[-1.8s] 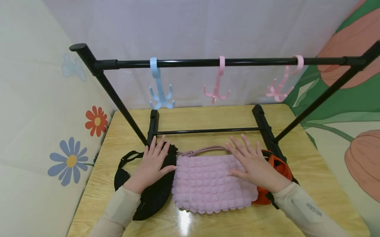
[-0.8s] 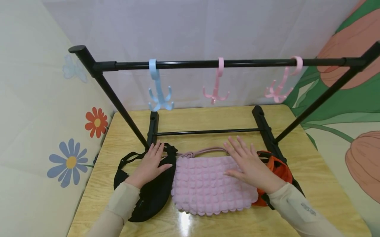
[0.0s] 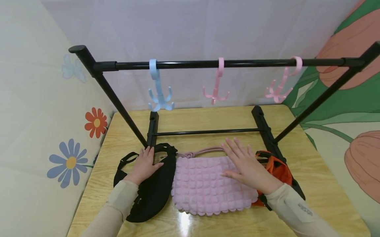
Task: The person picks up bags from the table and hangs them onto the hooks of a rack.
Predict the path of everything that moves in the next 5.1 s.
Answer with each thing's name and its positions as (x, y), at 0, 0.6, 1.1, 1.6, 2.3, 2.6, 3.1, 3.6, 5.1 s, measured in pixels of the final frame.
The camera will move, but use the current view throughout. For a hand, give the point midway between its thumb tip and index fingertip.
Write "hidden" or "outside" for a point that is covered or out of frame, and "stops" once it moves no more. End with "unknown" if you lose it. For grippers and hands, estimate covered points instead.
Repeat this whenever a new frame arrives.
left hand: (157, 156) (153, 159) (151, 160) (150, 163) (144, 160) (144, 156) (145, 145) (152, 142) (157, 141)

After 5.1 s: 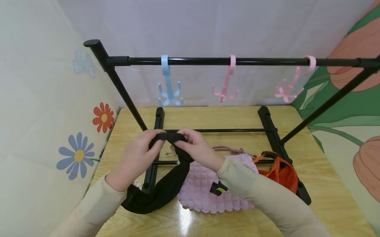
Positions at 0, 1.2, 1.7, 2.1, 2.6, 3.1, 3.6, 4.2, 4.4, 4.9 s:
black crescent shoulder bag: (161, 191) (174, 165) (177, 152) (176, 152) (174, 148) (172, 149) (171, 145) stops
left hand: (165, 138) (161, 126) (157, 114) (153, 108) (154, 106) (149, 96) (148, 94) (149, 93) stops
right hand: (175, 143) (193, 112) (193, 105) (194, 102) (195, 94) (194, 91) (192, 90) stops

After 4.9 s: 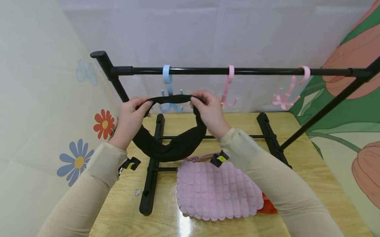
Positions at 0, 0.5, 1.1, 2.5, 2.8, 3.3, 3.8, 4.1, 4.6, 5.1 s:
left hand: (153, 101) (154, 103) (157, 106) (158, 111) (158, 114) (158, 116) (156, 121) (153, 123) (148, 133) (151, 142)
right hand: (192, 96) (192, 98) (194, 98) (189, 105) (189, 108) (188, 112) (197, 119) (205, 122) (212, 127) (220, 134)

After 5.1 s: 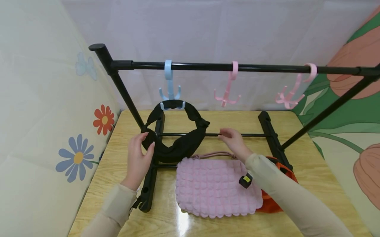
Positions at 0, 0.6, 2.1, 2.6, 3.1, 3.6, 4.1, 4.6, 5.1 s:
pink bubble-textured handbag: (218, 188) (218, 188) (218, 188) (218, 188) (218, 189) (218, 189) (220, 189) (227, 184) (236, 180)
left hand: (151, 139) (156, 143) (161, 150) (164, 152) (166, 153) (169, 153) (178, 153) (186, 155) (188, 155)
right hand: (222, 133) (226, 136) (234, 151) unknown

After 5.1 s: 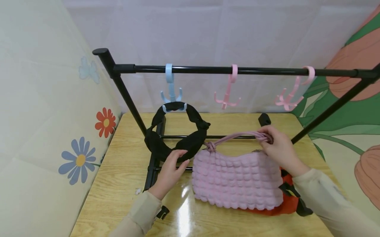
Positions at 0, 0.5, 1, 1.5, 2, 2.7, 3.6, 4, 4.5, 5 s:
pink bubble-textured handbag: (237, 180) (244, 179) (247, 174) (250, 173) (256, 171) (271, 164) (260, 162) (254, 161) (249, 161) (246, 158)
right hand: (262, 137) (272, 132) (279, 129) (283, 127) (289, 126) (309, 117) (292, 115) (282, 114) (271, 113) (266, 108)

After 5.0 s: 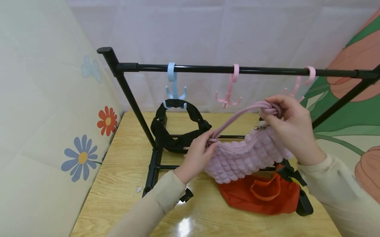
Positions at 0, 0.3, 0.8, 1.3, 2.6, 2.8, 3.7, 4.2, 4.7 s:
pink bubble-textured handbag: (247, 157) (241, 155) (233, 151) (229, 150) (221, 150) (221, 151) (220, 154) (219, 154) (217, 148)
left hand: (220, 138) (215, 135) (208, 127) (203, 120) (199, 111) (199, 111) (201, 117) (200, 119) (203, 126)
right hand: (267, 108) (265, 106) (265, 105) (262, 102) (253, 96) (252, 96) (250, 102) (248, 105) (244, 111)

